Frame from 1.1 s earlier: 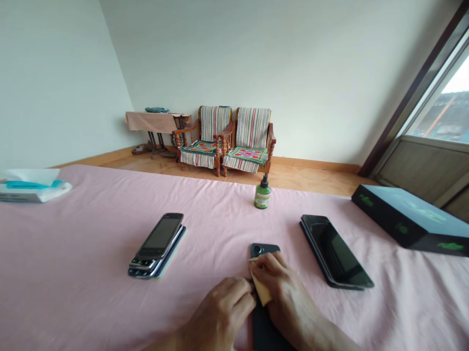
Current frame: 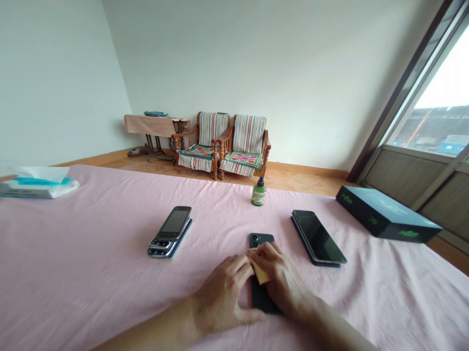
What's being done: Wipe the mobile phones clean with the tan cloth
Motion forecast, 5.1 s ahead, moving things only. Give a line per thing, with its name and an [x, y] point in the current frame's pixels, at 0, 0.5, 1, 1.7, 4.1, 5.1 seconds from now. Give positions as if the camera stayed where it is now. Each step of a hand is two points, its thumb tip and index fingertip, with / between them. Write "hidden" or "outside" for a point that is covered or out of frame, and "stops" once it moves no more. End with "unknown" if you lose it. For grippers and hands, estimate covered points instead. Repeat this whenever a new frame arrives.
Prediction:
tan cloth: [259, 271] [287, 346] [279, 269] [273, 257] [293, 293] [307, 291]
large dark smartphone: [264, 273] [268, 272] [267, 272] [253, 260] [318, 231] [320, 234]
left hand: [261, 323]/[258, 282] [261, 324]/[263, 269] [259, 320]/[264, 273] [254, 295]/[259, 259] [314, 229]/[309, 228] [187, 229]/[177, 203]
right hand: [266, 267]/[250, 268] [284, 345]/[263, 329] [272, 270]/[265, 276] [270, 258]/[258, 254] [284, 290]/[278, 295] [293, 283]/[288, 293]

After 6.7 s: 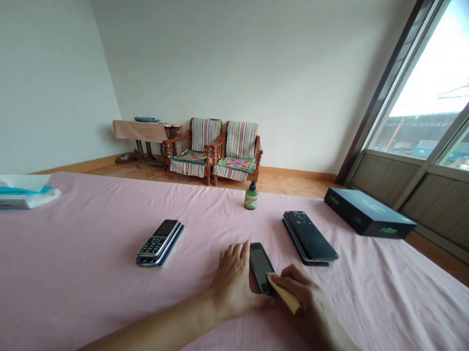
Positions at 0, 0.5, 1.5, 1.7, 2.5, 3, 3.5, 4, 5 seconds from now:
tan cloth: [286, 294] [263, 254] [268, 251] [270, 254] [272, 254] [273, 238] [252, 248] stops
left hand: [274, 309]/[252, 244] [265, 294]/[255, 251] [263, 296]/[255, 252] [262, 296]/[255, 252] [262, 297]/[256, 251] [260, 298]/[251, 240] [261, 301]/[253, 255] stops
right hand: [281, 291]/[269, 288] [267, 257]/[256, 261] [270, 252]/[262, 261] [273, 258]/[265, 267] [277, 262]/[264, 271] [271, 241]/[262, 245] [254, 246]/[248, 255] [258, 247]/[249, 254] [257, 253]/[246, 259]

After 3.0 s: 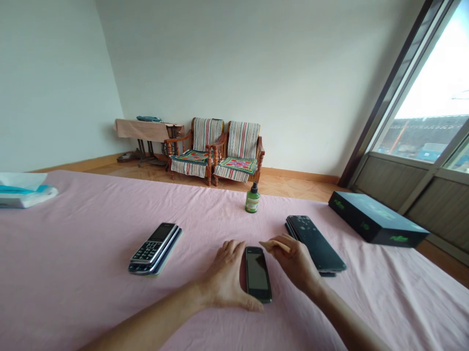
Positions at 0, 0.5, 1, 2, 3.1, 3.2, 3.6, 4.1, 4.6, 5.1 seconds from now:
tan cloth: [276, 245] [253, 255] [253, 255] [254, 258] [270, 291] [274, 289] [274, 291] [254, 259] [261, 282] [260, 255]
left hand: [262, 312]/[252, 247] [263, 316]/[254, 262] [265, 310]/[253, 261] [264, 312]/[253, 260] [259, 314]/[256, 257] [260, 317]/[257, 256] [262, 316]/[256, 257] [263, 316]/[255, 262] stops
right hand: [274, 248]/[264, 252] [256, 253]/[249, 262] [259, 254]/[250, 261] [259, 261]/[247, 267] [281, 299]/[267, 315] [284, 299]/[270, 315] [285, 300]/[270, 315] [257, 259]/[247, 265] [267, 285]/[254, 300] [262, 253]/[260, 266]

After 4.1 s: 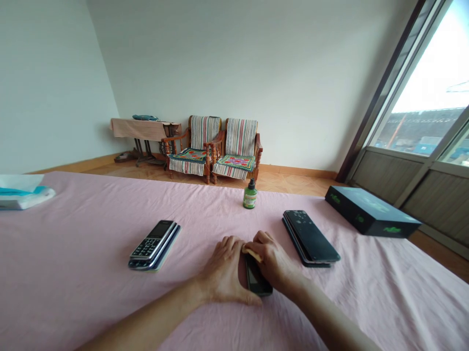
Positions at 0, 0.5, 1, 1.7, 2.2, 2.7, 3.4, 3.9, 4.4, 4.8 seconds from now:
tan cloth: [251, 253] [258, 274] [257, 249] [269, 272] [278, 261] [267, 248] [257, 245] [256, 248] [257, 240] [249, 291]
small black touchscreen phone: [257, 271] [257, 270] [258, 272] [258, 271] [258, 269] [250, 265] [242, 258] [241, 256] stops
left hand: [260, 306]/[252, 256] [258, 307]/[251, 254] [260, 308]/[251, 256] [259, 310]/[252, 254] [258, 312]/[253, 246] [252, 293]/[254, 263] [241, 275]/[249, 272] [240, 273]/[250, 265] [240, 271]/[247, 270] [244, 274]/[247, 273]
right hand: [254, 253]/[245, 258] [263, 277]/[251, 291] [259, 247]/[257, 259] [267, 271]/[263, 285] [270, 263]/[268, 272] [256, 251]/[255, 256] [257, 244]/[244, 234] [254, 247]/[244, 248] [256, 240]/[246, 239] [245, 283]/[232, 280]

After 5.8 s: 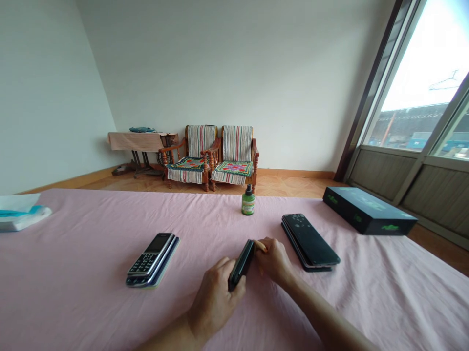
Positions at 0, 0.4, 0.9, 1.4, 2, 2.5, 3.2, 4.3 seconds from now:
tan cloth: [259, 245] [260, 247] [260, 245] [240, 278] [260, 251] [247, 285] [236, 269] [251, 284]
small black touchscreen phone: [241, 265] [241, 263] [238, 249] [237, 247] [241, 255] [230, 247] [232, 249] [243, 271]
left hand: [239, 278]/[241, 284] [241, 273]/[242, 278] [235, 253]/[238, 253] [233, 252]/[236, 254] [237, 257]/[243, 254] [231, 249]/[234, 251] [232, 250]/[234, 254] [242, 297]/[245, 278]
right hand: [262, 251]/[259, 261] [263, 253]/[263, 263] [256, 238]/[253, 251] [241, 268]/[228, 251] [260, 251]/[249, 231] [251, 278]/[235, 255] [240, 282]/[230, 263] [244, 283]/[240, 289]

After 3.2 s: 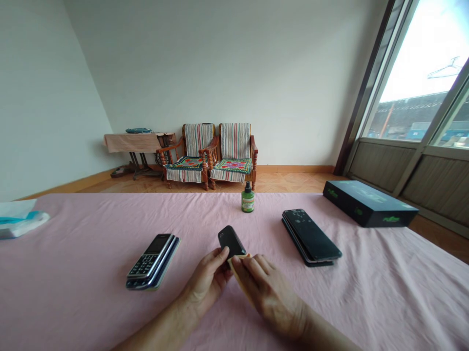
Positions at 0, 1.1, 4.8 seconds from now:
tan cloth: [237, 268] [253, 282] [240, 264]
small black touchscreen phone: [232, 248] [244, 269] hidden
left hand: [233, 249]/[234, 252] [244, 296]/[247, 276] unknown
right hand: [241, 281]/[230, 262] [246, 281]/[242, 288] [237, 261]/[233, 262]

